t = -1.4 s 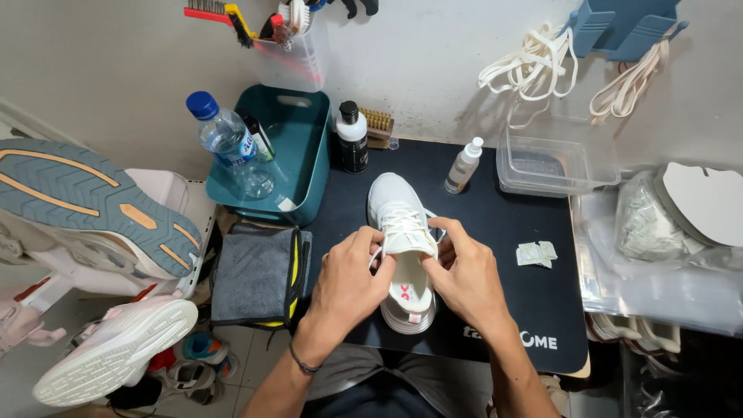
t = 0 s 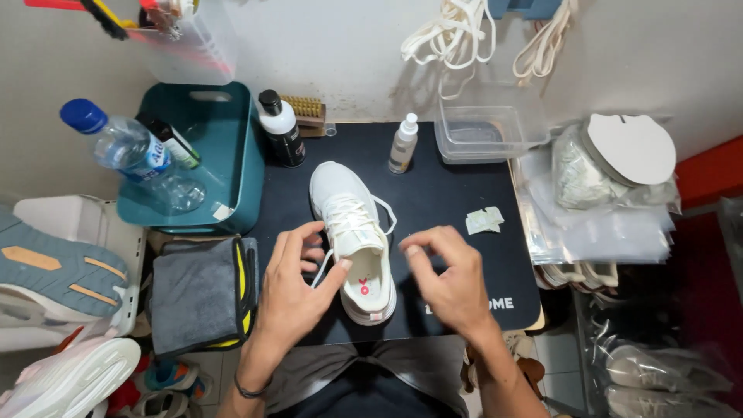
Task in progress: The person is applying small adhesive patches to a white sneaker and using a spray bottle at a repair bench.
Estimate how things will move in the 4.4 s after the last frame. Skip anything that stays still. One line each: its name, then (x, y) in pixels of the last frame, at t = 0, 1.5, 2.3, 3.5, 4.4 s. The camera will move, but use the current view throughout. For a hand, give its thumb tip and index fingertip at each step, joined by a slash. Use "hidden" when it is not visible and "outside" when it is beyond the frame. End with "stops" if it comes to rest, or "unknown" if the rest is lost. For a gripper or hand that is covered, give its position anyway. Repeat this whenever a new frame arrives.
small white sachet: (491, 216) (407, 245) (384, 279) stops
small white sachet: (477, 221) (411, 246) (499, 202) (478, 194) (455, 207)
small white sachet: (483, 223) (414, 248) (486, 217) (466, 210) (460, 212)
left hand: (344, 264)/(325, 226) (371, 252)/(366, 232) (349, 231)/(365, 216) (339, 233)/(357, 215) (335, 234)/(333, 212)
right hand: (413, 248)/(402, 251) (401, 254)/(399, 242) (493, 207)/(496, 200) (472, 199)/(473, 190) (474, 206)/(476, 195)

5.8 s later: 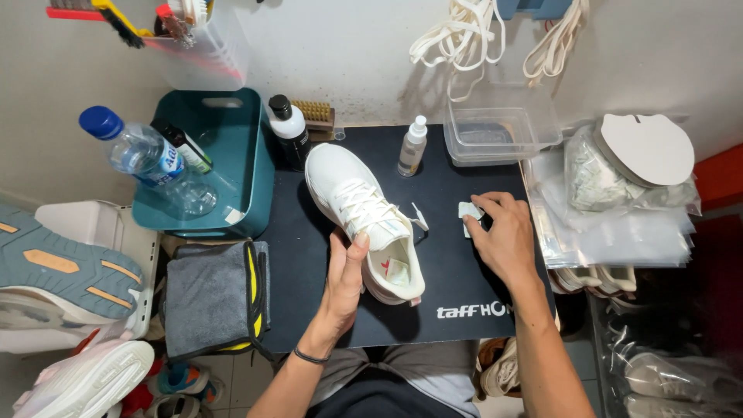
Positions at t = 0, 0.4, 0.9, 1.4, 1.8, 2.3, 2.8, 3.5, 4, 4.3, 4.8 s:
white sneaker with pink heel tab: (366, 221) (363, 219) (356, 208) (356, 212) (371, 240) stops
small white sachet: (398, 273) (397, 270) (392, 259) hidden hidden hidden hidden hidden hidden hidden hidden
small white sachet: (469, 210) (469, 212) (464, 208) (392, 262) (391, 270) (390, 290) hidden hidden hidden hidden hidden
left hand: (366, 239)/(340, 228) (364, 228)/(350, 208) (366, 218)/(337, 197) (370, 213)/(334, 215) (373, 240)/(383, 232) (373, 261)/(361, 284) (392, 246)/(378, 240) (383, 235)/(376, 235) (384, 236)/(376, 239) (384, 239)/(375, 242) (364, 245)/(368, 229)
right hand: (469, 219)/(473, 202) (480, 214)/(479, 209) (462, 218)/(473, 205) (401, 246)/(414, 197) (409, 241)/(391, 213) (404, 256)/(396, 233) (407, 250)/(406, 237) (413, 257)/(406, 254) (405, 241)/(402, 235) (406, 238)/(408, 235) (401, 243)/(402, 235)

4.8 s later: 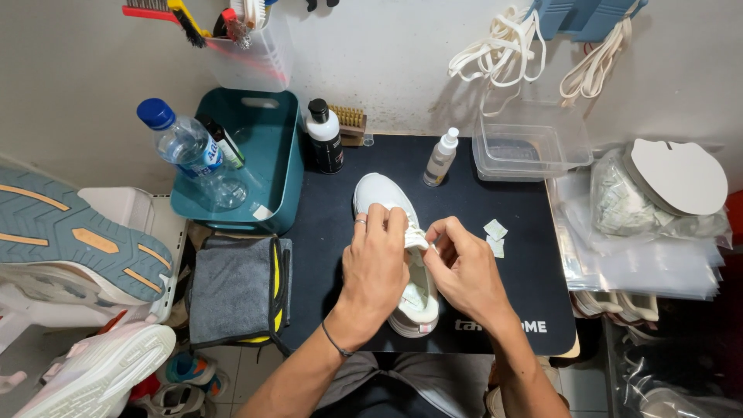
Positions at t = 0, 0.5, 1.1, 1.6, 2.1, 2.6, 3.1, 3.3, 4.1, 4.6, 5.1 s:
left hand: (390, 251)/(397, 235) (409, 251)/(422, 229) (402, 254)/(425, 246) (371, 280)/(357, 289) (377, 272)/(387, 260) (389, 262)/(388, 257) (382, 268)/(377, 251) (384, 271)/(379, 253) (378, 265)/(382, 246) (383, 269)/(381, 248) (389, 268)/(387, 238)
right hand: (428, 252)/(429, 243) (430, 261)/(434, 236) (427, 250)/(436, 251) (417, 278)/(422, 291) (411, 276)/(407, 272) (405, 270)/(407, 274) (402, 272)/(403, 268) (407, 279)/(406, 278) (410, 253)/(396, 256) (419, 266)/(403, 273) (460, 273)/(442, 278)

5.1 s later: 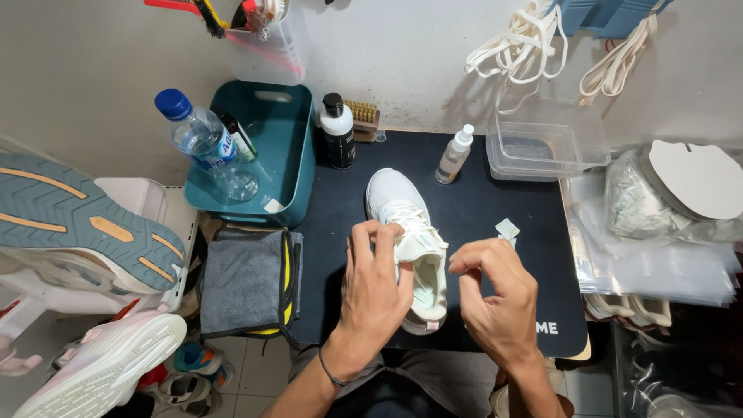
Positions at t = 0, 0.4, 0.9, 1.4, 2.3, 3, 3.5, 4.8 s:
white sneaker with pink heel tab: (407, 245) (409, 242) (406, 246) (439, 256) (697, 380) (624, 336) (612, 329) hidden
left hand: (401, 264)/(399, 234) (393, 268)/(400, 247) (376, 257)/(371, 240) (385, 237)/(406, 256) (610, 332)/(615, 316) (637, 377)/(633, 346) (633, 378)/(625, 347) (603, 363)/(621, 333)
right hand: (474, 270)/(455, 275) (394, 306)/(391, 275) (409, 314)/(440, 270) (452, 317)/(494, 263) (655, 392)/outside (610, 339)/(635, 344) (598, 322)/(625, 332) (605, 315)/(596, 325)

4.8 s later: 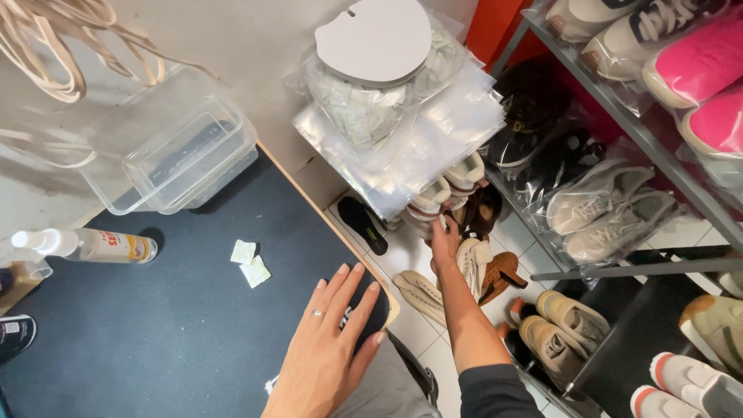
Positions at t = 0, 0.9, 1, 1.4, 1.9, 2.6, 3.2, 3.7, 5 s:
white sneaker with pink heel tab: (423, 221) (404, 280) (287, 330) outside outside outside outside outside outside
left hand: (383, 332)/(378, 287) (243, 392)/(230, 354) (168, 415)/(172, 373) outside/(32, 412) outside outside outside outside outside/(37, 415)
right hand: (433, 211)/(445, 214) (485, 288)/(467, 258) (385, 298)/(365, 272) outside outside (105, 415)/(100, 398) outside (134, 392)/(143, 392) outside

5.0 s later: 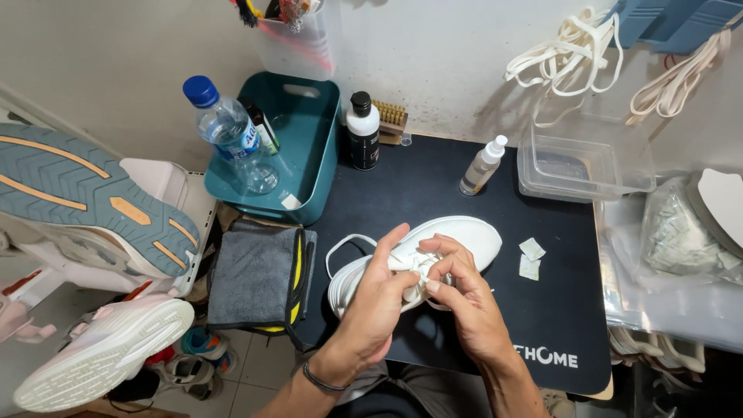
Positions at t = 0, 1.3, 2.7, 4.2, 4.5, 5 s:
white sneaker with pink heel tab: (416, 265) (426, 273) (431, 280) (439, 281) stops
left hand: (416, 277)/(409, 225) (410, 269)/(410, 215) (413, 257)/(400, 207) (420, 260)/(410, 242) (414, 275)/(401, 280) (447, 283)/(433, 282)
right hand: (432, 284)/(431, 290) (425, 293)/(431, 308) (452, 253)/(443, 243) (457, 267)/(448, 260) (473, 271)/(472, 265) (490, 249)/(493, 254)

